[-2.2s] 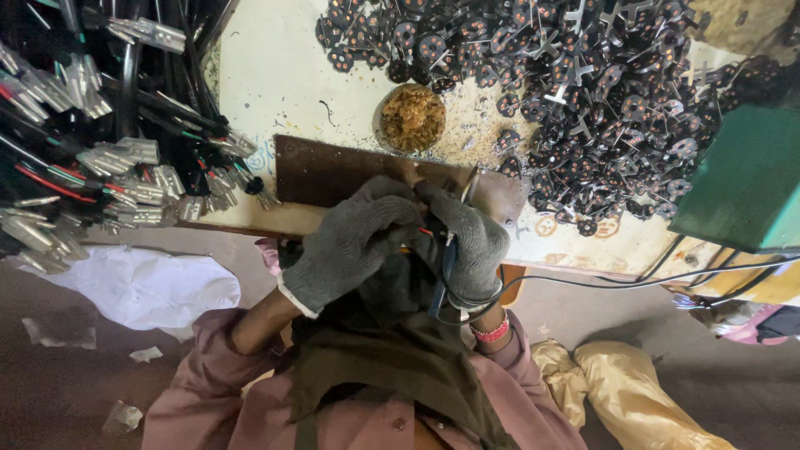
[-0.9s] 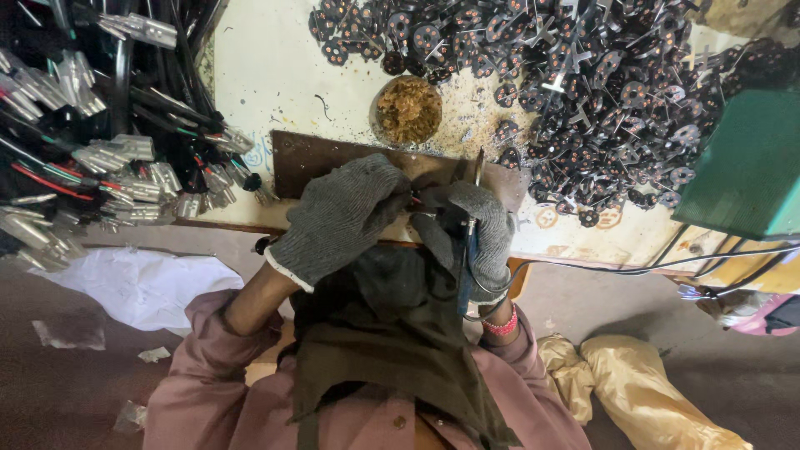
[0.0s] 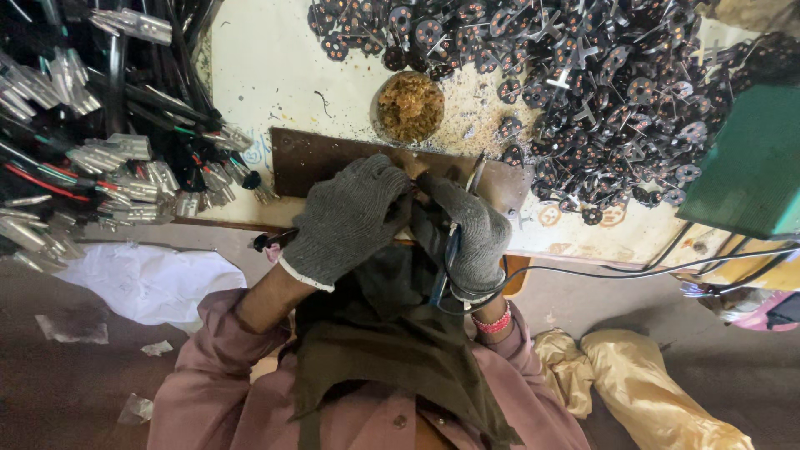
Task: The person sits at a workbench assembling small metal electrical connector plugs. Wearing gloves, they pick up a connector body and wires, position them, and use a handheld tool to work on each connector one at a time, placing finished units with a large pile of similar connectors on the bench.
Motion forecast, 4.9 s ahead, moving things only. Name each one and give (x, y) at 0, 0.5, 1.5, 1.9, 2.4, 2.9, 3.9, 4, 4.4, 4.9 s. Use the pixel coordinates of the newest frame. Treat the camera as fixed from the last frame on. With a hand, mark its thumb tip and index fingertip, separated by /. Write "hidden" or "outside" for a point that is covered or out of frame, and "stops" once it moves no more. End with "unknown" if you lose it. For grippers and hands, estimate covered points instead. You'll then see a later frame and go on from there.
blue-handled soldering iron: (454, 238) (454, 235) (453, 267) stops
left hand: (408, 202)/(400, 187) (408, 200)/(402, 184) (407, 203)/(394, 195) (411, 221)/(400, 204) (411, 205)/(398, 194) (410, 215)/(400, 193) (418, 228)/(397, 205) (417, 226)/(401, 200) (408, 217)/(402, 200) (410, 212)/(400, 204)
right hand: (418, 209)/(430, 186) (417, 214)/(436, 188) (429, 252)/(437, 239) (427, 250)/(437, 239) (428, 242)/(438, 232) (430, 244)/(439, 235) (428, 243)/(437, 233) stops

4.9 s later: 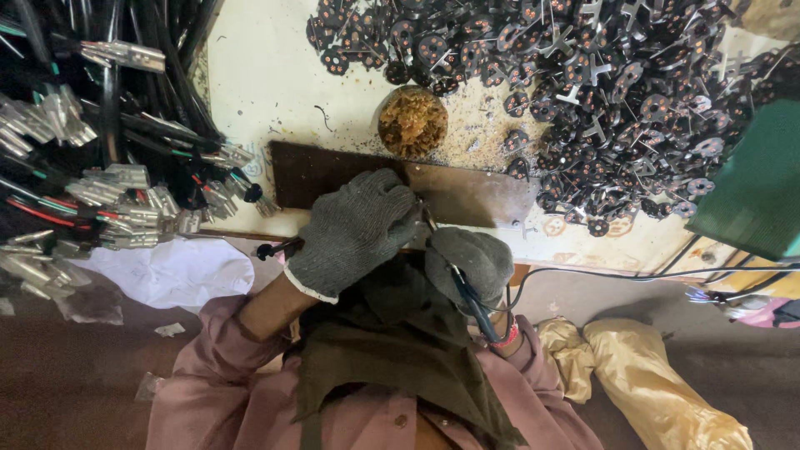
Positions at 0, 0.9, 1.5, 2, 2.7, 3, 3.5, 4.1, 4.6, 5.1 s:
blue-handled soldering iron: (458, 275) (508, 262) (524, 248) (455, 280) (524, 283) (456, 258) (467, 256) (490, 257) (512, 258) (510, 264)
black cable with colored wires: (290, 244) (290, 243) (271, 243) (272, 243) (290, 244) (300, 246) (403, 208) hidden hidden hidden
black cable with colored wires: hidden hidden hidden hidden hidden hidden hidden hidden outside (417, 232)
round black connector disc: (418, 199) (418, 198) (396, 191) (396, 194) (420, 201) (424, 203) (430, 206) hidden hidden hidden
round black connector disc: (519, 169) (519, 169) (492, 187) (473, 201) (462, 186) stops
left hand: (413, 219)/(404, 210) (408, 211)/(404, 199) (387, 197)/(381, 193) (388, 201)/(378, 198) (412, 212)/(406, 204) (419, 236)/(411, 209) (388, 225)/(379, 196) (561, 331)/(619, 313) (193, 184)/(173, 144) (401, 243)/(398, 235)
right hand: (428, 247)/(436, 238) (492, 252)/(496, 229) (496, 188)/(519, 176) (465, 240)/(458, 212) (486, 237)/(488, 227) (445, 230)/(446, 224) (455, 231)/(453, 218) (499, 218)/(500, 209) (501, 220)/(508, 204) (469, 215)/(467, 215)

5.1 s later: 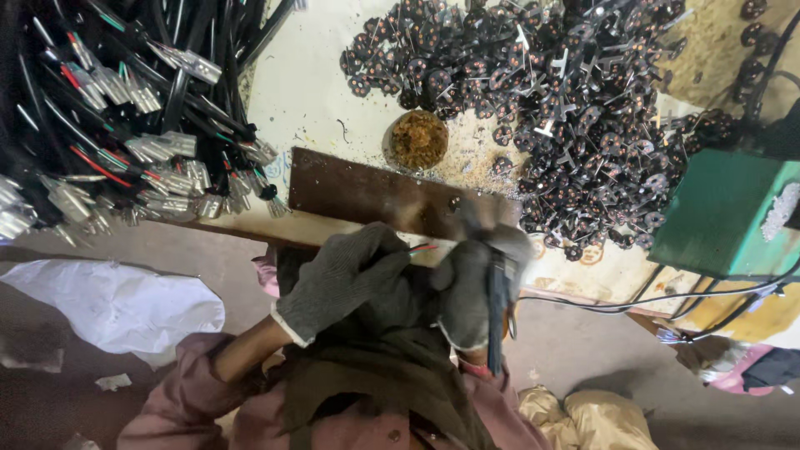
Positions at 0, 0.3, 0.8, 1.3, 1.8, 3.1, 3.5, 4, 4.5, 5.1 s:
blue-handled soldering iron: (495, 288) (470, 283) (484, 289) (474, 283) (484, 278) (445, 265) (460, 300) (451, 296) stops
black cable with colored wires: (412, 250) (406, 242) (418, 248) (412, 261) (415, 258) (274, 265) (286, 253) stops
round black connector disc: (456, 204) (456, 204) (456, 204) (456, 204) (456, 204) (420, 215) stops
left hand: (398, 259)/(395, 253) (388, 253)/(387, 244) (399, 281)/(411, 252) (397, 267)/(398, 255) (405, 263)/(405, 255) (391, 222)/(381, 218) (408, 230)/(397, 227) (412, 229)/(399, 228) stops
right hand: (459, 241)/(457, 242) (437, 251)/(451, 240) (430, 262)/(471, 247) (428, 266)/(453, 246) (434, 255)/(471, 228) (413, 236)/(441, 220) (444, 275)/(448, 262) (433, 278)/(440, 266) stops

